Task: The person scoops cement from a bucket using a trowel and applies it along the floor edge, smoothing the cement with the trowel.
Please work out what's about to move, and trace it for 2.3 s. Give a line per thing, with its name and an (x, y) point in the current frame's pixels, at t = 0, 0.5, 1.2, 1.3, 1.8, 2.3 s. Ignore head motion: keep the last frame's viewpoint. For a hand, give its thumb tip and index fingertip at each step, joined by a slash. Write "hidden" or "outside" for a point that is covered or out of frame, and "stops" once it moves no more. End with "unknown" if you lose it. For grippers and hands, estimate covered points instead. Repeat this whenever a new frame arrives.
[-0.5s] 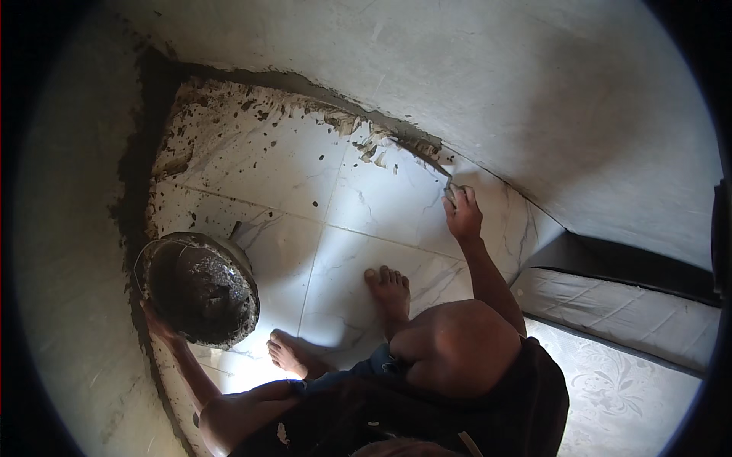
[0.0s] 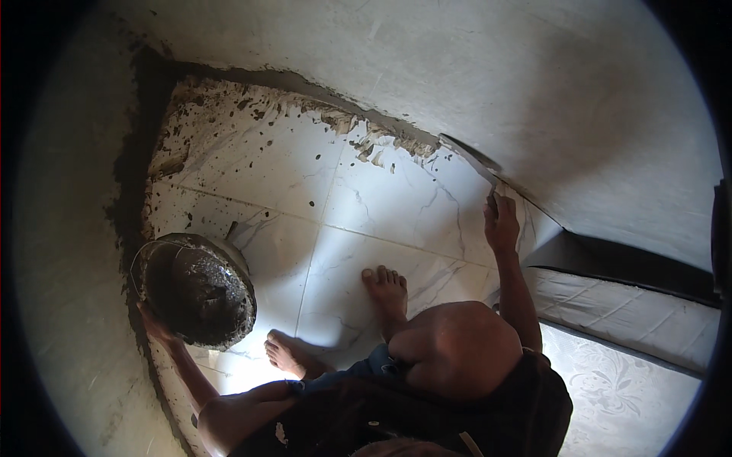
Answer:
black cement bucket: (197, 291) (200, 289) (215, 271) (212, 274) (198, 303) (199, 291)
metal trowel: (480, 168) (489, 166) (184, 282) (175, 276) (263, 273) (267, 276)
left hand: (147, 305)/(145, 296) (151, 305)/(146, 296) (147, 289)/(166, 283) (147, 288)/(167, 281) (153, 289)/(170, 288) (146, 280)/(164, 280)
right hand: (485, 208)/(494, 194) (494, 203)/(502, 190) (223, 269)/(203, 256) (203, 263)/(193, 249) (284, 281)/(281, 256) (309, 286)/(299, 255)

